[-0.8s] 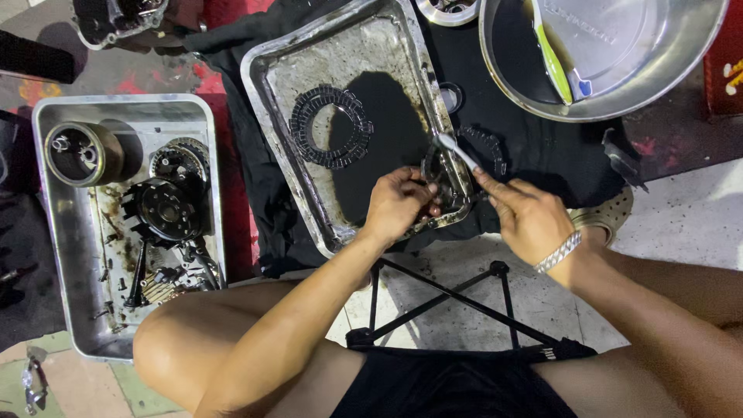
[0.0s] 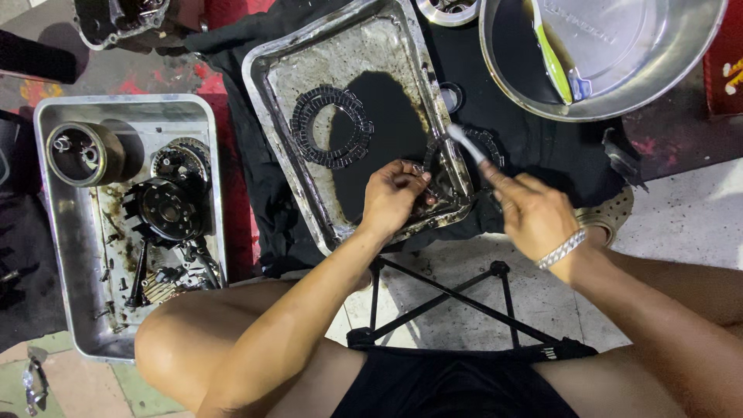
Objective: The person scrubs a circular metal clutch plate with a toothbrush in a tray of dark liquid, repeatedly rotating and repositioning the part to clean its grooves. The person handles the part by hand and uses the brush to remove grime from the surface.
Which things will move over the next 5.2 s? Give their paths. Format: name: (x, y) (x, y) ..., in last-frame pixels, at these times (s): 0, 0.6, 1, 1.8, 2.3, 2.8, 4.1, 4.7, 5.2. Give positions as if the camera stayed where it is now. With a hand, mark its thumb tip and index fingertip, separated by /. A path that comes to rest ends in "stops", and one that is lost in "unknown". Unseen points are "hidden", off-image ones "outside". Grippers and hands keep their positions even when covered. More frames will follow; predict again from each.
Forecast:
black ring-shaped clutch plate: (463, 164) (456, 156) (458, 159) (461, 164) (392, 102) (397, 107) (448, 153) stops
white toothbrush: (478, 156) (463, 159) (475, 152) (475, 152) (458, 176) (435, 180) (451, 152) (456, 149) (480, 138)
left hand: (428, 176)/(423, 180) (424, 176)/(416, 178) (425, 178)/(424, 170) (433, 183)/(426, 186) (376, 129)/(368, 137) (381, 134)/(372, 140) (425, 177)/(420, 181) stops
right hand: (499, 198)/(480, 163) (501, 202)/(475, 170) (497, 196)/(481, 161) (496, 194)/(482, 162) (481, 208)/(464, 180) (473, 209)/(453, 186) (480, 185)/(464, 158) (486, 182)/(469, 150) (498, 180)/(486, 147)

